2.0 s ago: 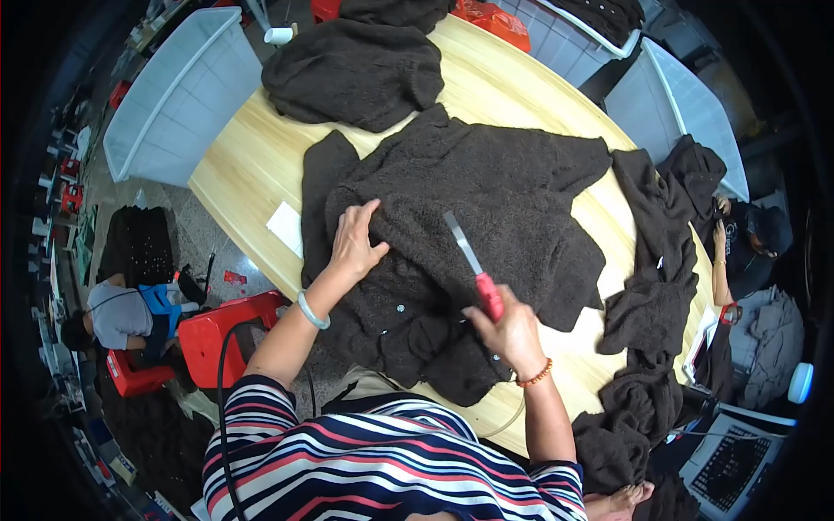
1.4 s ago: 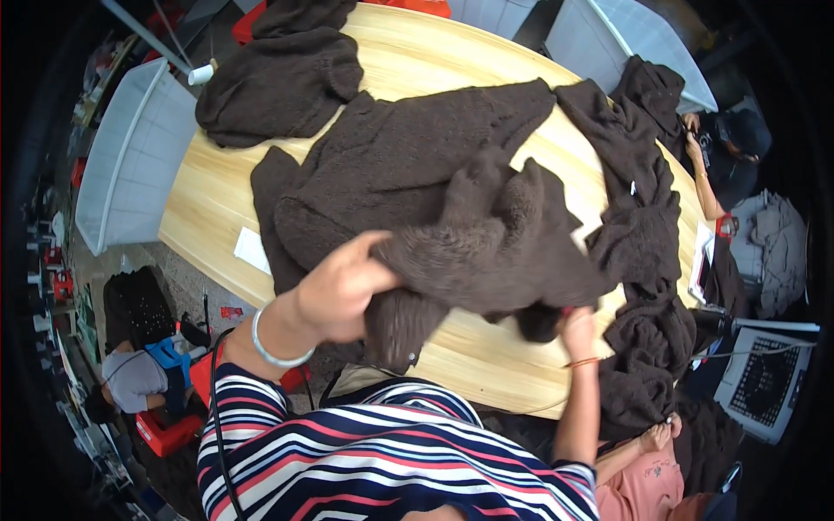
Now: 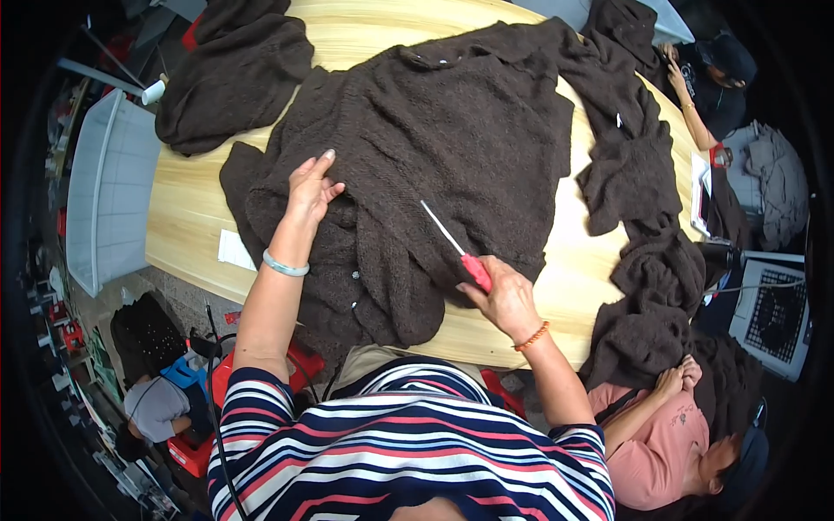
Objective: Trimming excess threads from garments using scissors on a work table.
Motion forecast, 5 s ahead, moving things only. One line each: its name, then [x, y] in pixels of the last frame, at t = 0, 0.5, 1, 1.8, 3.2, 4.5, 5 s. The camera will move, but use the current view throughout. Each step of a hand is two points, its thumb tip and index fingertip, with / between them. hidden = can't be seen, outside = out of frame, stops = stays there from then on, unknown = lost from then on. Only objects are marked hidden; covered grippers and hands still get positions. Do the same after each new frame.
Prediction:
red-handled tool with long metal tip: [473, 267] [444, 281] [468, 298] [450, 209] [492, 307] [611, 369] [569, 395]
dark brown knit cardigan: [450, 163] [453, 161] [454, 168] hidden [458, 159] [628, 323] [629, 304]
dark brown knit cardigan: [623, 143] [623, 143] [623, 143] [623, 143] [623, 143] [623, 143] [648, 161]
left hand: [332, 153]/[329, 155] [294, 146]/[286, 156] [404, 156]/[383, 131] unknown
right hand: [465, 286]/[479, 267] [461, 292]/[459, 279] [462, 315]/[468, 307] [449, 225]/[463, 225] [489, 321]/[496, 306] [602, 371]/[617, 362] [565, 396]/[574, 385]

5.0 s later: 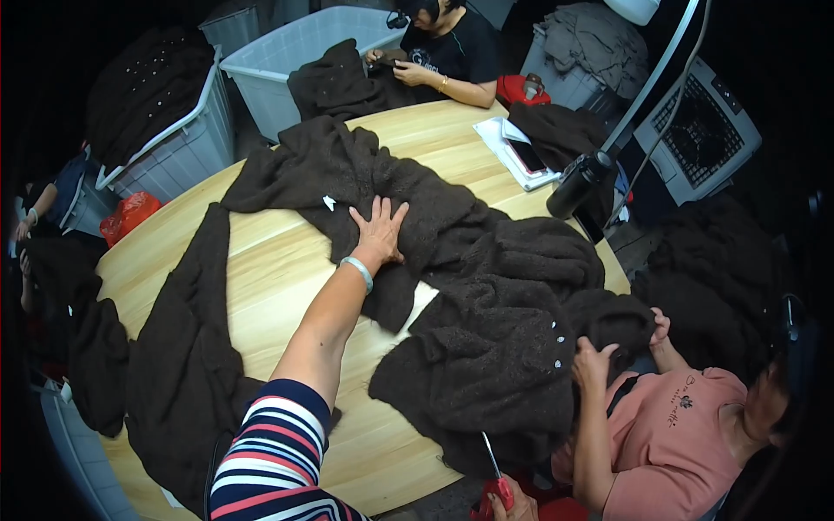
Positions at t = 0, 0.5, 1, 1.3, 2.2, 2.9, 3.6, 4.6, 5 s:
red-handled tool with long metal tip: [500, 487] [494, 462] [442, 419] [378, 424] [291, 485] [299, 520] [282, 488] [258, 492] [202, 428]
dark brown knit cardigan: [384, 208] [341, 252] [182, 388] [143, 409] [158, 410] [174, 400] [175, 400] [184, 394] [143, 419]
left hand: [400, 258]/[404, 202] [303, 289]/[308, 265] [125, 377]/[125, 359] [75, 374]/[77, 368] [197, 482]/[196, 473] [218, 463]/[218, 459] [208, 416]/[192, 400] [205, 441]/[210, 444] [182, 434]/[181, 417]
right hand: [494, 493]/[501, 473] [485, 472]/[494, 447] [434, 432]/[433, 408] [374, 436]/[367, 411] [303, 495]/[278, 471] outside/[301, 509] [295, 501]/[277, 480] [270, 501]/[268, 484] [211, 463]/[182, 407]

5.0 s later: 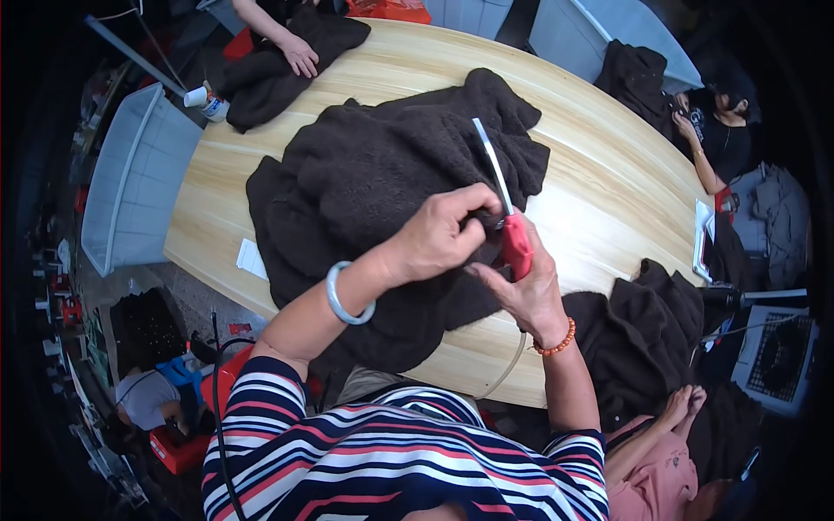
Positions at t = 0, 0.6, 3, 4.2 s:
red-handled tool with long metal tip: [515, 237] [506, 272] [679, 176] [505, 224]
dark brown knit cardigan: [410, 176] [407, 192] hidden [603, 240]
dark brown knit cardigan: hidden hidden [473, 108] [453, 183]
left hand: [474, 224]/[495, 212] [416, 234]/[419, 224] unknown
right hand: [474, 267]/[505, 206] [501, 288]/[510, 276] [655, 179]/[659, 173] [485, 250]/[500, 217]

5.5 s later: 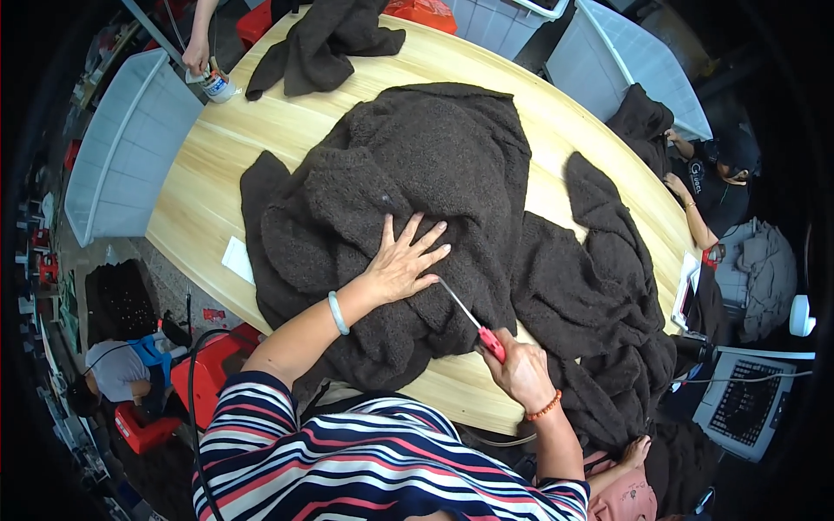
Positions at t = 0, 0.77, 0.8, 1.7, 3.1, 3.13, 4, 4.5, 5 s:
red-handled tool with long metal tip: [487, 339] [494, 341] [494, 340] [439, 286] [507, 335] [506, 338] [518, 169] [461, 267] [515, 292]
dark brown knit cardigan: [424, 202] [422, 195] [422, 195] [418, 202] [413, 203] [410, 204] [346, 70] [312, 106] [312, 106]
dark brown knit cardigan: hidden hidden hidden hidden hidden hidden [399, 232] [398, 245] [401, 259]
left hand: [434, 278]/[448, 247] [432, 281]/[445, 252] [425, 271]/[436, 242] [389, 249]/[397, 218] [344, 163]/[315, 111] [342, 161]/[322, 113] [192, 65]/[193, 63] [342, 309]/[339, 288] [371, 330]/[361, 300]
right hand: [479, 349]/[491, 337] [491, 352]/[501, 343] [490, 350]/[500, 340] [435, 303]/[454, 298] [494, 344]/[505, 335] [494, 345]/[505, 335] [508, 179]/[525, 158] [451, 285]/[463, 260] [487, 309]/[515, 282]

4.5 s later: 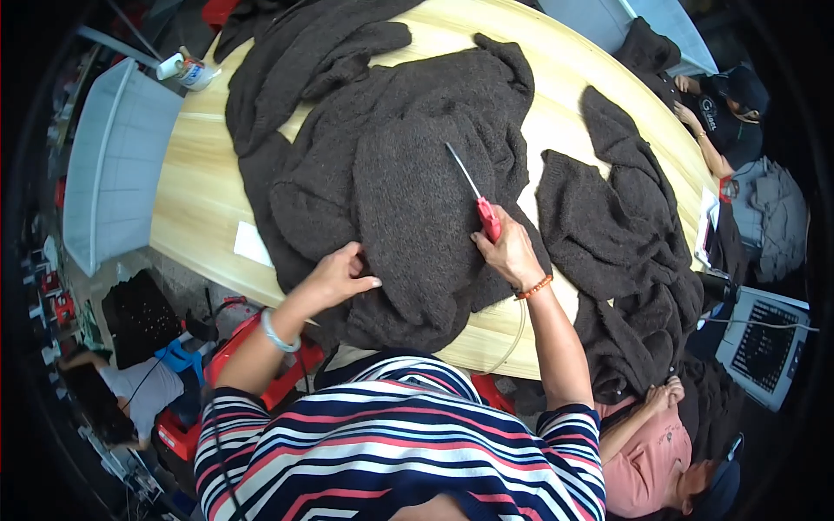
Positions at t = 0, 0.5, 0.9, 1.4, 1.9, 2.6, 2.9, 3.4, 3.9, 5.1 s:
red-handled tool with long metal tip: [486, 215] [549, 237] [503, 152] [552, 308] [506, 349] [504, 359] [507, 343] [527, 326] [509, 323] [582, 315]
dark brown knit cardigan: [417, 202] [422, 215] [426, 214] [448, 214] [443, 220] [442, 224] [445, 217] [430, 192] [439, 201] [472, 226]
left hand: [369, 278]/[361, 256] [401, 294]/[386, 265] [414, 289]/[404, 275] [439, 265]/[441, 256] [441, 288]/[441, 280] [433, 298]/[433, 286] [429, 283]/[432, 276] [452, 258]/[443, 256] [431, 265]/[430, 259] [435, 174]/[436, 180]
right hand: [479, 236]/[487, 207] [522, 258]/[547, 227] [507, 181]/[512, 156] [545, 320]/[551, 297] [506, 361]/[510, 341] [506, 370]/[507, 353] [505, 356]/[508, 338] [520, 338]/[520, 321] [510, 336]/[516, 318] [569, 326]/[572, 312]

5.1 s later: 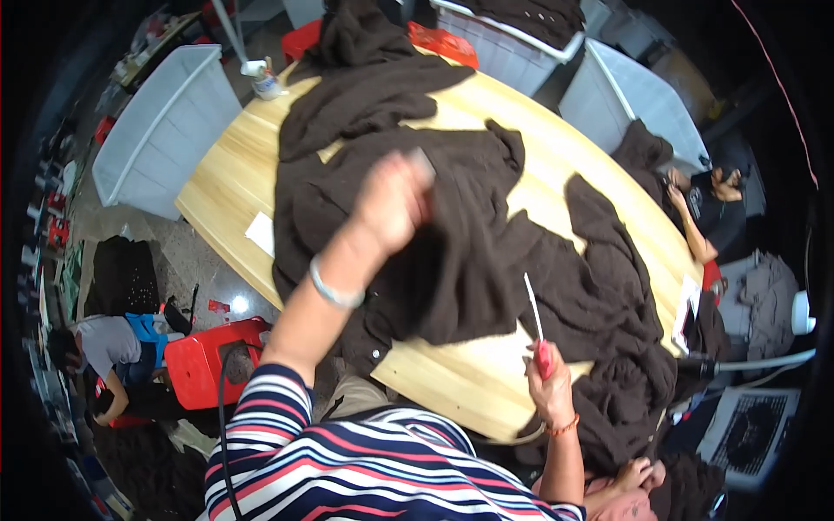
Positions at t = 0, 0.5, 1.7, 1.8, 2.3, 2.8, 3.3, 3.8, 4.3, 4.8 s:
red-handled tool with long metal tip: [542, 354] [508, 367] [492, 296] [505, 277] [554, 197] [631, 140] [513, 181] [484, 307] [495, 326] [470, 323]
dark brown knit cardigan: [450, 241] [444, 212] [450, 205] [453, 207] [465, 202] [452, 194] [428, 229] [446, 234] stops
left hand: [428, 180]/[428, 185] [400, 289]/[389, 264] [458, 193]/[446, 195] [468, 196]/[448, 195] [463, 235]/[470, 218] [315, 212]/[319, 201] [398, 249]/[412, 247] [441, 227]/[445, 225] [445, 258]/[449, 251] [443, 230]/[446, 226]
right hand: [527, 363]/[533, 351] [496, 373]/[504, 359] [488, 309]/[497, 296] [491, 290]/[504, 272] [524, 212]/[537, 182] [587, 139]/[597, 115] [502, 189]/[515, 188] [479, 319]/[491, 310] [487, 337]/[498, 330] [477, 330]/[486, 324]

